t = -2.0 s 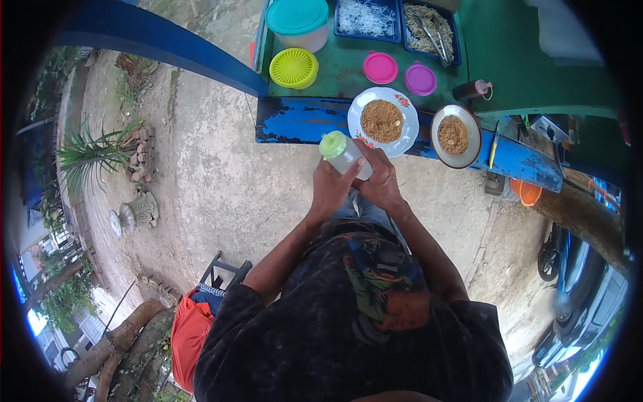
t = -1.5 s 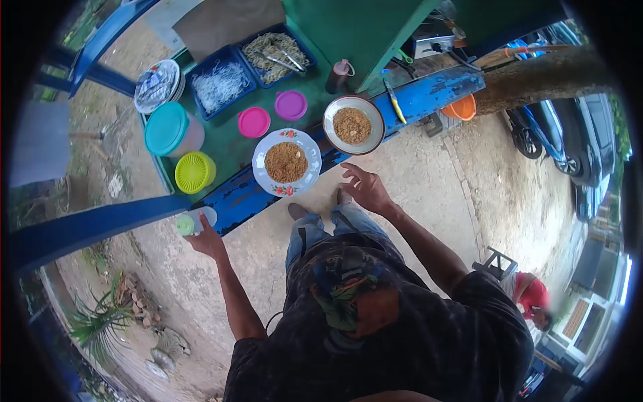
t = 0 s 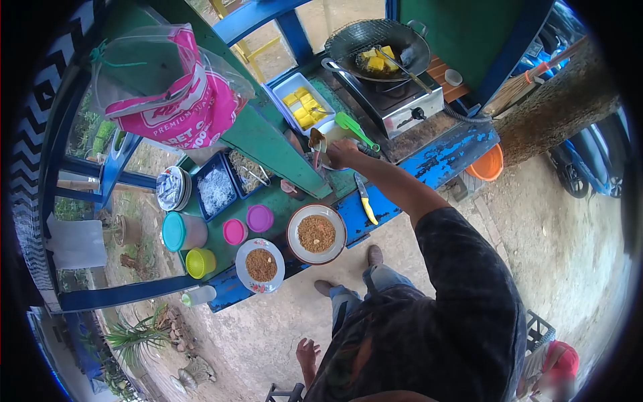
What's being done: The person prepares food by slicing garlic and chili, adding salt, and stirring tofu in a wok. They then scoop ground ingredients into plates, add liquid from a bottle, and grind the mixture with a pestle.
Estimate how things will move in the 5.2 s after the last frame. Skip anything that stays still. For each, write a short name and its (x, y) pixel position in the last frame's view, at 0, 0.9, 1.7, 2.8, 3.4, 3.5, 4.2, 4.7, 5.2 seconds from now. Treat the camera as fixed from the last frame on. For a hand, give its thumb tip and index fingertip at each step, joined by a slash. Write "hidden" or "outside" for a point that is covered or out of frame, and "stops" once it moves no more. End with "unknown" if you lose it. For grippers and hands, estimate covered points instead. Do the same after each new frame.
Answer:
long metal slotted spatula: (400, 67) (400, 67) (400, 67) (400, 67) (409, 51) (418, 50) (418, 47) (418, 46) (419, 57)
dark brown pestle: hidden (330, 159) (343, 152) stops
left hand: (312, 341)/(306, 337) (318, 331)/(313, 327) (317, 336)/(314, 334) (343, 316)/(341, 314) (344, 313)/(343, 311) (345, 310)/(344, 308) (380, 244)/(378, 242) (351, 301)/(350, 299) (356, 312)/(354, 311)
right hand: (333, 162)/(335, 159) (338, 161)/(333, 154) (419, 124)/(428, 120) (387, 112)/(395, 107) (435, 71)/(434, 61) (441, 67)/(441, 59) (419, 38)/(416, 28) (434, 33)/(426, 26) (441, 58)/(438, 53)

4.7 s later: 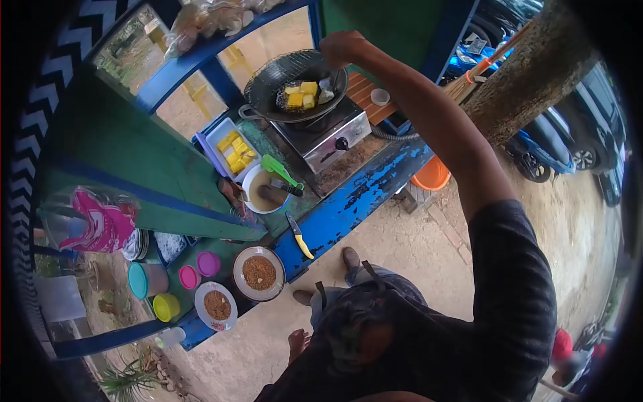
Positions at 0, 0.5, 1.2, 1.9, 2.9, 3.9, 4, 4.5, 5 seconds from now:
long metal slotted spatula: (330, 76) (336, 85) (347, 71) (343, 61) (328, 99) (296, 52) (305, 50) (327, 83) (324, 86)
left hand: (305, 329)/(306, 327) (313, 339)/(312, 337) (308, 331)/(309, 330) (311, 334)/(311, 335) (304, 332)/(303, 332) (315, 336)/(315, 336) (312, 335)/(313, 334) (309, 333)/(310, 332) (315, 337)/(320, 339)
right hand: (338, 62)/(331, 56) (354, 85)/(352, 79) (379, 65)/(382, 64) (366, 45)/(362, 42) (355, 93)/(360, 90) (319, 44)/(314, 39) (331, 42)/(326, 37) (343, 65)/(345, 63) (337, 82)/(337, 76)

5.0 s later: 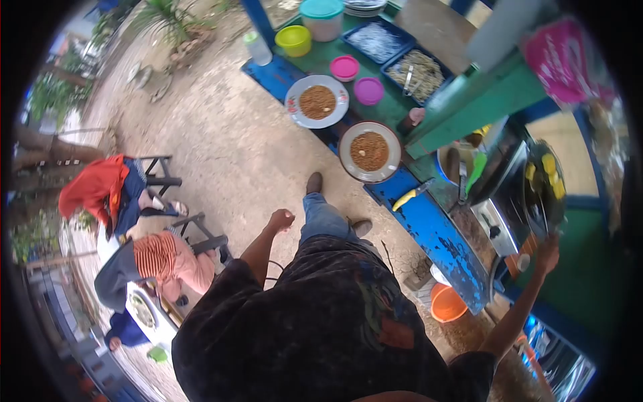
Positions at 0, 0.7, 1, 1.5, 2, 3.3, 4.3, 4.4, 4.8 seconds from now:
long metal slotted spatula: (543, 219) (538, 213) (533, 214) (551, 240) (574, 225) (535, 217) stops
dark brown pestle: (453, 165) (453, 165) (453, 165) (453, 165) (453, 165) (453, 165) (454, 166) (455, 158) (468, 164)
left hand: (294, 216)/(292, 221) (299, 217)/(298, 216) (300, 210)/(299, 209) (304, 209)/(303, 209) (300, 214)/(299, 213) (289, 217)/(289, 217) (274, 208)/(274, 209) (262, 203)/(262, 202) (239, 225)/(240, 226)
right hand: (547, 234)/(550, 233) (545, 242)/(546, 241) (543, 245)/(544, 243) (558, 272)/(557, 272) (577, 254)/(579, 251) (523, 250)/(530, 244) (450, 179)/(456, 181) (453, 157)/(459, 155) (464, 152)/(472, 155)

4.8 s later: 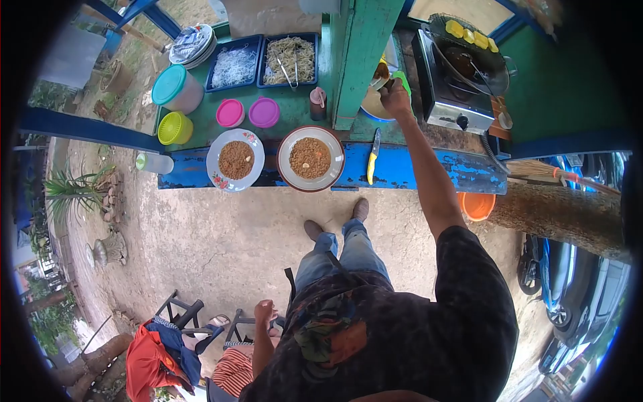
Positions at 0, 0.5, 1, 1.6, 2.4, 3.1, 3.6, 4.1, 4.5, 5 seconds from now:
dark brown pestle: (393, 90) (417, 111) (495, 237) (467, 203) hidden (400, 245) (349, 251) (341, 246) (340, 286) hidden
yellow and purple cloth rag: hidden hidden hidden hidden hidden hidden hidden (315, 259) (306, 296) (317, 287)
left hand: (271, 301)/(272, 300) (263, 265)/(263, 263) (288, 254)/(285, 252) (352, 258)/(345, 258) (408, 244)/(400, 243) (402, 244)/(398, 248) (330, 259)/(329, 254) (312, 282)/(308, 274) (303, 325)/(304, 314) (241, 379)/(249, 387)
right hand: (380, 87)/(389, 82) (432, 100)/(419, 101) (509, 236)/(505, 230) (470, 200)/(473, 201) (505, 185)/(505, 184) (468, 246)/(468, 223) unknown

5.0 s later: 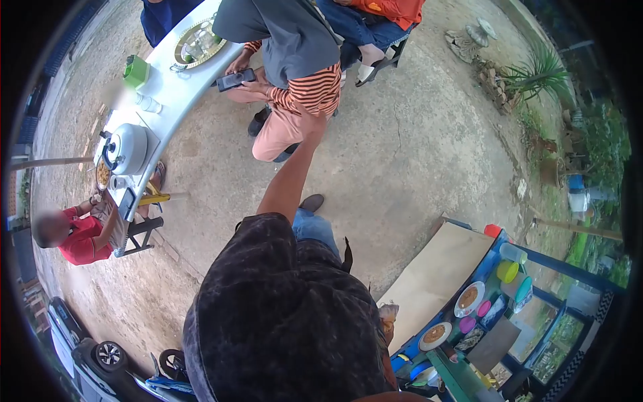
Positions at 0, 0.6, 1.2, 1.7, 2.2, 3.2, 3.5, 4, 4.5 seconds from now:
dark brown pestle: hidden hidden (373, 358) (414, 368) (486, 344) (471, 363) (455, 354) (432, 362) (438, 339)
yellow and purple cloth rag: (388, 320) (394, 296) (389, 347) (424, 362) (448, 348) outside hidden hidden hidden
left hand: (324, 114)/(297, 103) (360, 182)/(353, 177) (416, 343)/(410, 330) (441, 362)/(432, 354) (483, 353)/(475, 354) (465, 369)/(460, 366) (453, 361)/(444, 358) (446, 360)/(425, 360) (441, 328)/(438, 321)
right hand: (380, 315)/(385, 312) (386, 296)/(390, 293) (389, 350)/(393, 346) (431, 368)/(428, 360) (460, 354)/(458, 355) outside outside (435, 361)/(426, 358) (441, 337)/(433, 343)

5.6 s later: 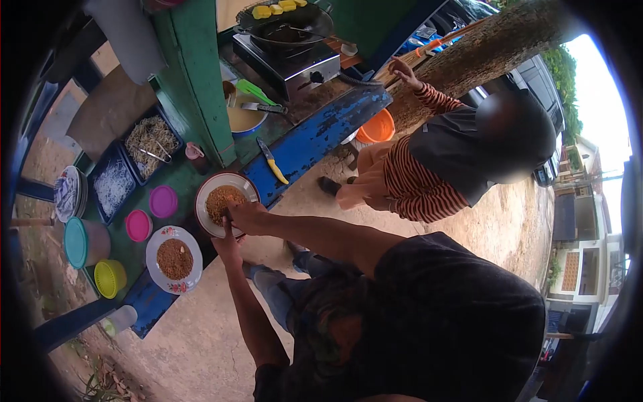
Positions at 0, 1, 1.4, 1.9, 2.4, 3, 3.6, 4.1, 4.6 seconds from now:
dark brown pestle: (227, 215) (226, 217) (225, 215) (229, 214) (228, 213) (223, 215) (221, 214) (226, 200) (221, 208)
left hand: (227, 217)/(223, 216) (225, 220)/(223, 221) (223, 218)/(230, 219) (230, 237)/(231, 232) (229, 234)/(227, 230) (251, 341)/(253, 336) (226, 240)/(229, 240) (222, 237)/(226, 237) (221, 236)/(227, 235)
right hand: (233, 225)/(237, 206) (229, 225)/(230, 204) (228, 223)/(234, 206) (226, 227)/(232, 198) (225, 231)/(232, 208) (224, 225)/(233, 206) (221, 225)/(231, 207) (219, 196)/(238, 199) (217, 214)/(230, 197)

